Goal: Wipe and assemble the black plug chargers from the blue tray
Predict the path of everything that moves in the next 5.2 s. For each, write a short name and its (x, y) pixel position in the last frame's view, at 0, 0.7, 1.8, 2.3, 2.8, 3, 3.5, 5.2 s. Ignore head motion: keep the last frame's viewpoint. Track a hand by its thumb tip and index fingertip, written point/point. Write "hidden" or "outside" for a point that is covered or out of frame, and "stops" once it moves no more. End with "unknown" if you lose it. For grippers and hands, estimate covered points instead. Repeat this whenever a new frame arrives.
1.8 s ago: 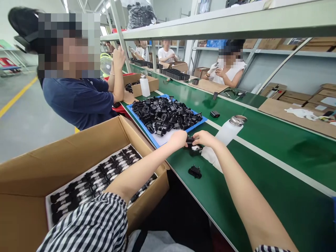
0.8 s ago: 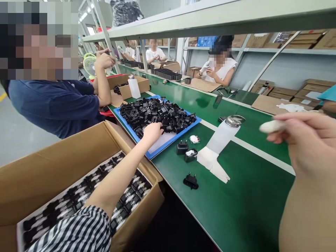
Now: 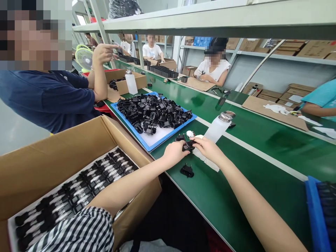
black plug charger: (180, 139) (180, 139) (180, 139) (180, 139) (180, 139) (181, 140) (191, 139) hidden
black charger body: (188, 148) (188, 151) (188, 149) (185, 152) (182, 152) (182, 152) (191, 149) hidden
black two-pin plug cap: (188, 144) (189, 147) (189, 146) (186, 149) (183, 150) (182, 149) (191, 146) hidden
black charger body: (232, 125) (232, 125) (232, 125) (242, 138) (251, 151) (231, 159) hidden (235, 159)
left hand: (189, 152)/(185, 146) (187, 153)/(185, 144) (187, 152)/(183, 148) (188, 154)/(187, 148) (185, 158)/(184, 148) (184, 159)/(176, 135) (198, 159)/(190, 124) (182, 153)/(180, 153)
right hand: (193, 145)/(189, 139) (192, 148)/(189, 145) (199, 151)/(194, 144) (206, 118)/(204, 119) (230, 151)/(234, 150) (224, 158)/(228, 155) (195, 164)/(192, 131) unknown

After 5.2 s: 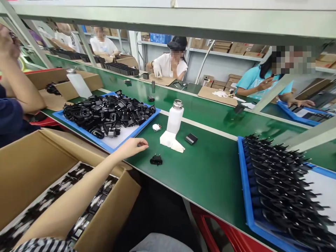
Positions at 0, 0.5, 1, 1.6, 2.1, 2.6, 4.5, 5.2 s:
black charger body: (191, 139) (188, 139) (142, 135) (143, 135) (149, 143) (146, 143) (147, 137) (144, 139)
white wiping cloth: (172, 141) (172, 141) (169, 142) (166, 143) (168, 141) (164, 140) hidden hidden
left hand: (148, 147)/(148, 148) (142, 149)/(143, 149) (147, 142)/(143, 129) (147, 140)/(143, 127) (152, 150)/(151, 141) (152, 149)/(150, 144) (147, 142)/(147, 133) unknown

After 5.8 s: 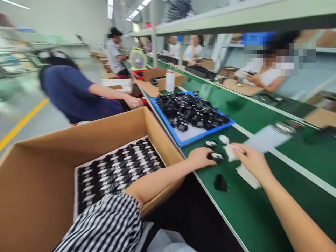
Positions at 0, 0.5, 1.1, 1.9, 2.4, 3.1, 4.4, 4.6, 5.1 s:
black two-pin plug cap: (220, 183) (220, 183) (220, 183) (220, 183) (220, 183) (225, 165) (222, 155) (223, 155) (224, 157)
black charger body: (216, 157) (214, 158) (217, 160) (219, 160) (219, 161) (222, 168) (221, 159) stops
white wiping cloth: (237, 160) (228, 155) (229, 159) (243, 173) (239, 172) hidden (235, 172) stops
left hand: (218, 164)/(215, 156) (217, 165)/(213, 158) (216, 165)/(214, 158) (209, 163)/(209, 152) (205, 144)/(205, 142) (229, 175)/(223, 170) (223, 164)/(217, 159) (223, 164)/(219, 156) (220, 165)/(218, 157)
right hand: (235, 150)/(230, 147) (232, 161)/(217, 153) (242, 166)/(223, 166) (245, 163)/(240, 154) (240, 167)/(236, 169) (231, 174)/(223, 157) (223, 159)/(218, 154) (224, 159)/(218, 154) (223, 162)/(222, 158)

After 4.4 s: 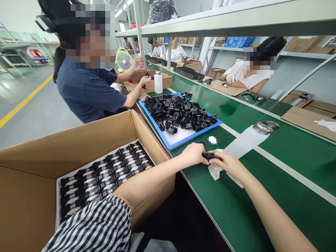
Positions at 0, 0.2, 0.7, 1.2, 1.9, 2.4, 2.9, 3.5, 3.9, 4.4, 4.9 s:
black two-pin plug cap: hidden hidden hidden hidden (173, 130) (206, 140) (201, 142) (204, 142) stops
left hand: (209, 163)/(204, 158) (209, 163)/(206, 156) (207, 165)/(205, 156) (207, 166)/(205, 157) (170, 135)/(170, 130) (202, 145)/(205, 135) (199, 148)/(198, 141) (198, 149)/(197, 142) (202, 149)/(201, 140) (201, 147)/(199, 145) (202, 148)/(200, 144)
right hand: (210, 158)/(205, 154) (210, 159)/(206, 154) (210, 161)/(209, 158) (210, 160)/(206, 159) (216, 145)/(212, 142) (205, 143)/(201, 138) (202, 147)/(199, 140) (203, 148)/(204, 146) stops

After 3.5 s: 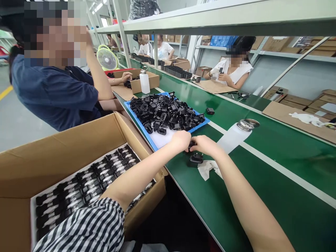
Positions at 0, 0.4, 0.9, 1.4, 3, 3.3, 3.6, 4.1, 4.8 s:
black two-pin plug cap: (192, 143) (192, 142) (192, 142) (192, 144) (182, 127) (182, 131) (186, 132) (193, 143) (191, 144)
black charger body: (211, 111) (211, 111) (211, 111) (211, 111) hidden (326, 119) (208, 151) hidden hidden
left hand: (186, 150)/(185, 143) (190, 150)/(189, 140) (189, 148)/(187, 146) (190, 149)/(188, 145) (185, 131)/(188, 126) (184, 128)/(187, 126) (188, 138)/(192, 130) (194, 147)/(196, 141) (189, 150)/(191, 140)

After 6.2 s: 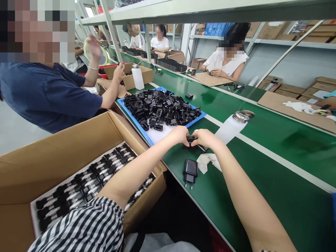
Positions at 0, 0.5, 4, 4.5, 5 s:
black charger body: (189, 97) (189, 97) (189, 97) (255, 124) outside
left hand: (188, 146)/(186, 139) (188, 145)/(187, 139) (201, 149)/(199, 138) (203, 152)/(209, 139) (203, 150)/(207, 141)
right hand: (191, 144)/(191, 140) (193, 145)/(193, 137) (299, 127)/(309, 126) (245, 129)/(253, 127) (282, 117)/(305, 114)

